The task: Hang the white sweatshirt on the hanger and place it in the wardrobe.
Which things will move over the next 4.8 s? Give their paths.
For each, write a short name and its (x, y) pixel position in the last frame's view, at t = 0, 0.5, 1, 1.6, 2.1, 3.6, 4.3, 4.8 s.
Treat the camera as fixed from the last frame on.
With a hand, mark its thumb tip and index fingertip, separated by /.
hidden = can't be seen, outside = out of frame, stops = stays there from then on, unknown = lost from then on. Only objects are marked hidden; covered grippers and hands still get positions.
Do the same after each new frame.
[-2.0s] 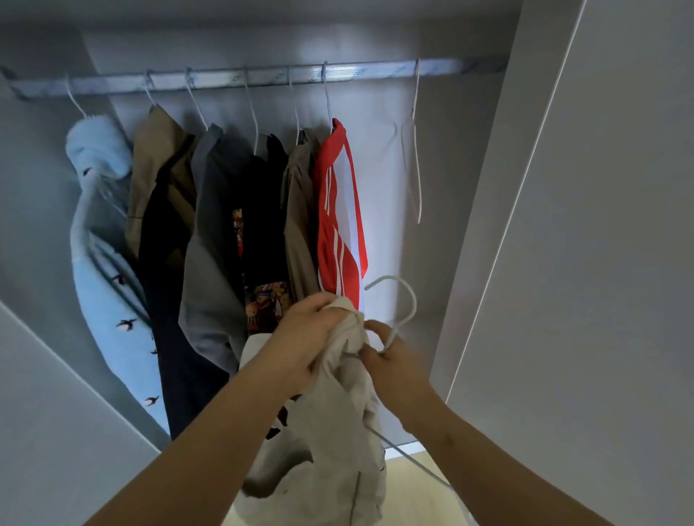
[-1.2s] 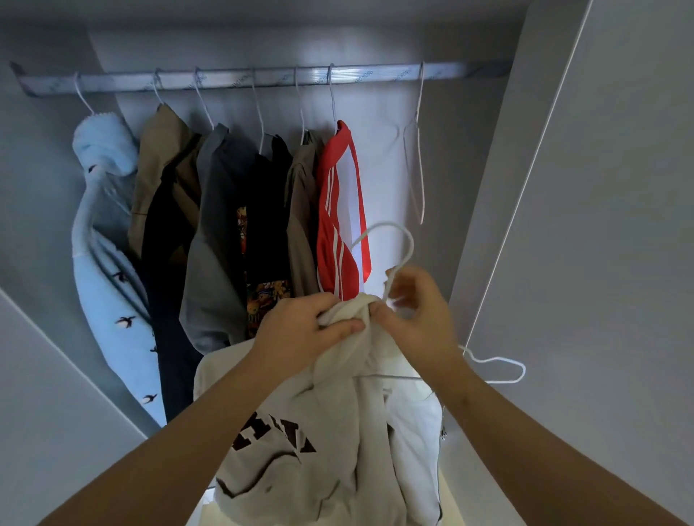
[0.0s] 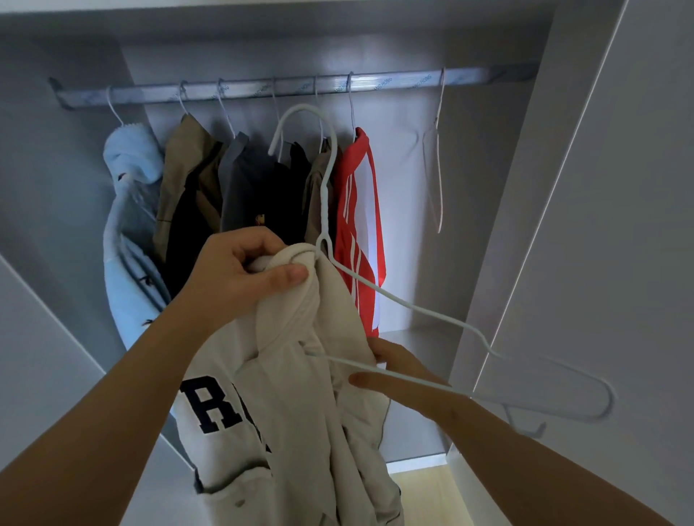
white sweatshirt with dark letters: (293, 401) (300, 397) (306, 412) (309, 392) (319, 385) (399, 417) (505, 430) (488, 368)
white hanger: (331, 293) (287, 284) (299, 321) (275, 256) (316, 245) (434, 279) (569, 305) (491, 248)
left hand: (305, 269)/(307, 261) (267, 288)/(255, 283) (278, 318)/(256, 314) (277, 284)/(248, 294) (311, 280)/(299, 282) (396, 280)/(388, 314) (406, 269)/(416, 273) (407, 252)/(414, 260)
right hand: (347, 377)/(350, 350) (404, 351)/(403, 360) (417, 317)/(416, 330) (361, 274)/(360, 274) (345, 290)/(374, 306) (407, 287)/(408, 310) (509, 310)/(506, 324) (459, 276)/(456, 283)

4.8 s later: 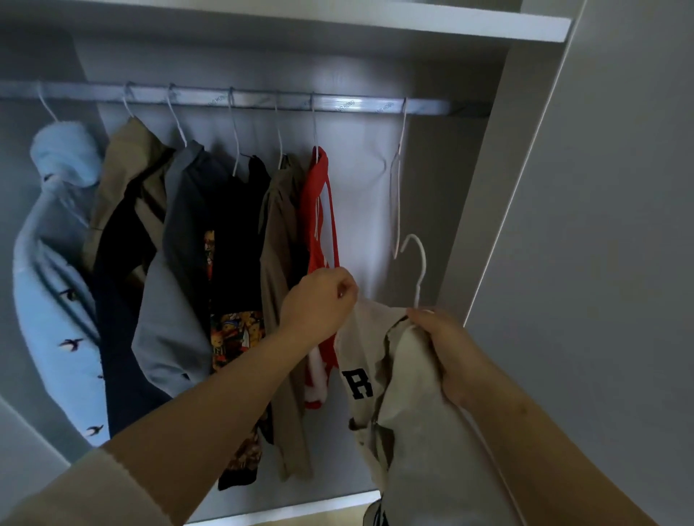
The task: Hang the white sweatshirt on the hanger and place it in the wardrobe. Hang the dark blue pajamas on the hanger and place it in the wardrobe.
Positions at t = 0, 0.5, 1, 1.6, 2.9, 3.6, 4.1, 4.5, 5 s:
white sweatshirt with dark letters: (418, 418) (261, 180) (244, 124) (276, 180) outside stops
white hanger: (418, 291) (329, 167) (330, 84) (335, 125) (343, 149) hidden hidden hidden hidden
left hand: (351, 280)/(359, 290) (312, 198)/(325, 198) (307, 199)/(315, 187) (317, 198)/(320, 186) (346, 464)/(355, 467) unknown
right hand: (402, 310)/(400, 316) (350, 212)/(338, 219) (347, 114)/(338, 118) (349, 155)/(357, 155) (390, 500)/(385, 500) unknown

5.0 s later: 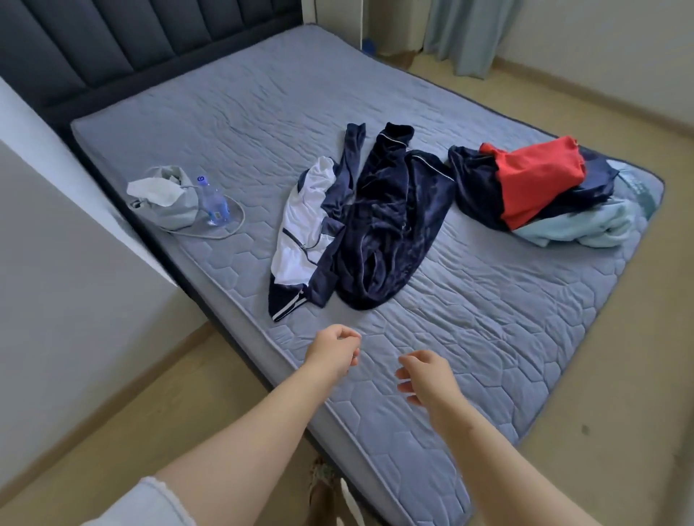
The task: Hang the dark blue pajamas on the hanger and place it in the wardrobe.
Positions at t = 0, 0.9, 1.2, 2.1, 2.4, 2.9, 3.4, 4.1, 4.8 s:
dark blue pajama top: (393, 222) (394, 226) (395, 230) (422, 285) (407, 366) outside hidden hidden hidden
left hand: (350, 335)/(360, 335) (372, 301)/(370, 286) (380, 302)/(370, 308) (420, 340)/(409, 352) (377, 411)/(369, 388) unknown
right hand: (405, 358)/(399, 363) (412, 304)/(410, 307) (410, 318)/(406, 317) (432, 331)/(422, 316) (411, 368)/(409, 382) outside unknown

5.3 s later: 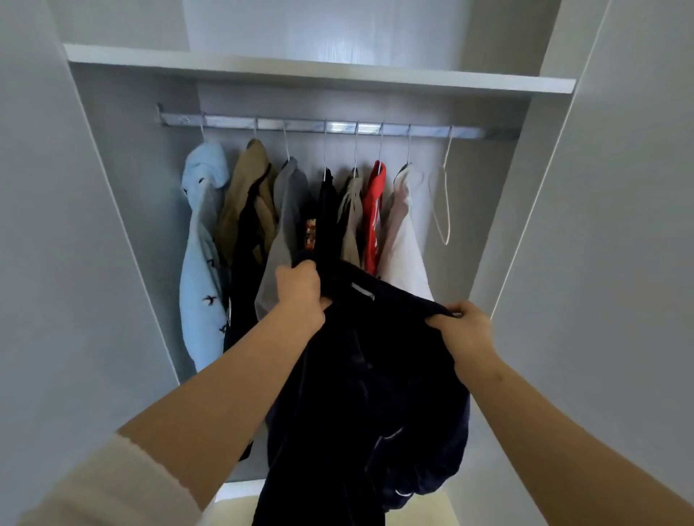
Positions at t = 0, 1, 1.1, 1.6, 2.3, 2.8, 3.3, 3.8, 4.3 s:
dark blue pajama top: (363, 396) (382, 264) (385, 264) (372, 271) (376, 264) (377, 264) (356, 321) (291, 404) (210, 521)
pale pink hanger: (444, 195) (437, 191) (438, 189) (440, 186) (443, 190) (440, 184) (442, 234) (410, 346) (343, 408)
left hand: (313, 266)/(304, 255) (363, 201)/(370, 200) (366, 201)/(372, 201) (353, 200)/(356, 201) (359, 200)/(363, 200) (361, 200)/(367, 200) (330, 232)/(335, 235) (293, 280)/(297, 288) (207, 352)/(219, 354)
right hand: (428, 318)/(436, 312) (433, 213)/(433, 210) (434, 206)/(433, 205) (413, 203)/(414, 204) (430, 192)/(426, 194) (434, 188)/(433, 189) (441, 237)/(439, 242) (418, 318)/(420, 329) (381, 369)/(376, 419)

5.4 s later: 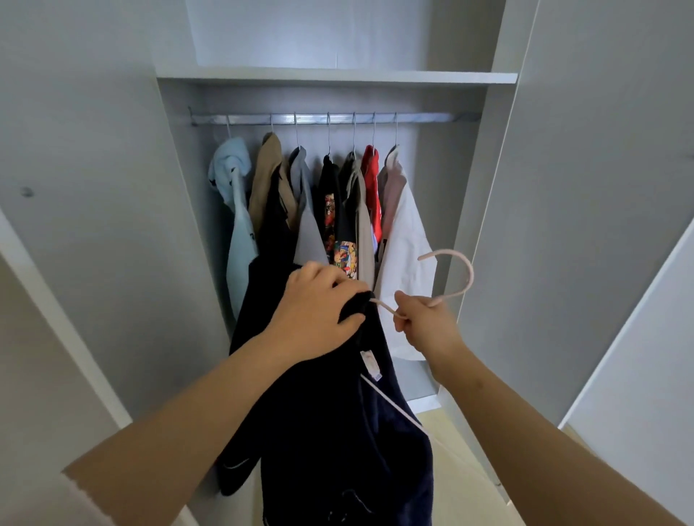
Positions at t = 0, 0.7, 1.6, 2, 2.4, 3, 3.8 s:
dark blue pajama top: (336, 418) (307, 394) (273, 364) (293, 368) (312, 364) (332, 373) (342, 369)
pale pink hanger: (401, 320) (396, 273) (330, 217) (328, 237) (339, 253) (346, 241) (382, 249)
left hand: (359, 311)/(364, 286) (343, 262)/(339, 249) (277, 221)/(273, 215) (271, 243)/(266, 237) (292, 251)/(277, 250) (302, 245)/(289, 240) (314, 257)/(327, 239)
right hand: (397, 294)/(401, 327) (350, 286)/(352, 282) (372, 393)/(377, 385) (445, 325)/(434, 323) (517, 322)/(495, 307) (464, 280)/(438, 267) (440, 274)/(450, 275)

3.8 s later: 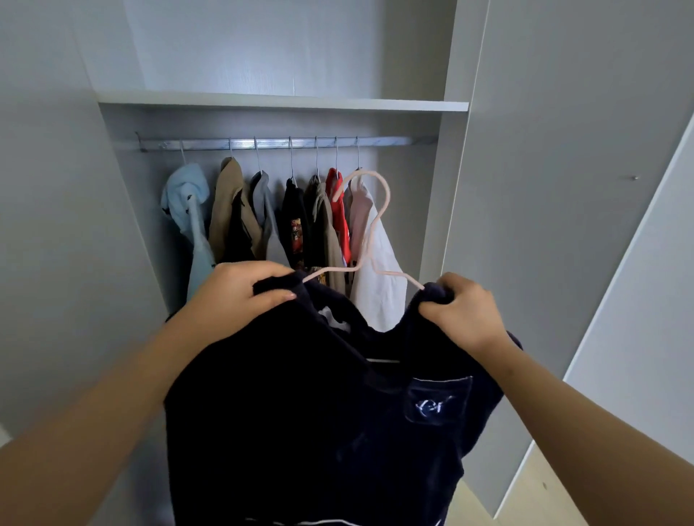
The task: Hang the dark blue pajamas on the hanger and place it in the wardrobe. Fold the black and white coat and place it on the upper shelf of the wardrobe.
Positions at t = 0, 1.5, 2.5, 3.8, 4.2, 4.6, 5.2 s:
dark blue pajama top: (331, 418) (458, 457) (439, 295) (408, 211) (407, 217) (401, 232) (401, 232)
pale pink hanger: (363, 282) (469, 300) (428, 216) (391, 161) (391, 159) (387, 162) hidden
left hand: (292, 296)/(306, 276) (376, 302)/(377, 281) (378, 221)/(381, 217) (377, 187)/(378, 182) (375, 188)/(378, 182) (393, 214)/(398, 209) (670, 449)/(676, 452)
right hand: (423, 302)/(433, 303) (478, 300)/(509, 331) (443, 242)/(437, 242) (396, 176)/(393, 178) (397, 170)/(395, 169) (421, 218)/(418, 212) outside

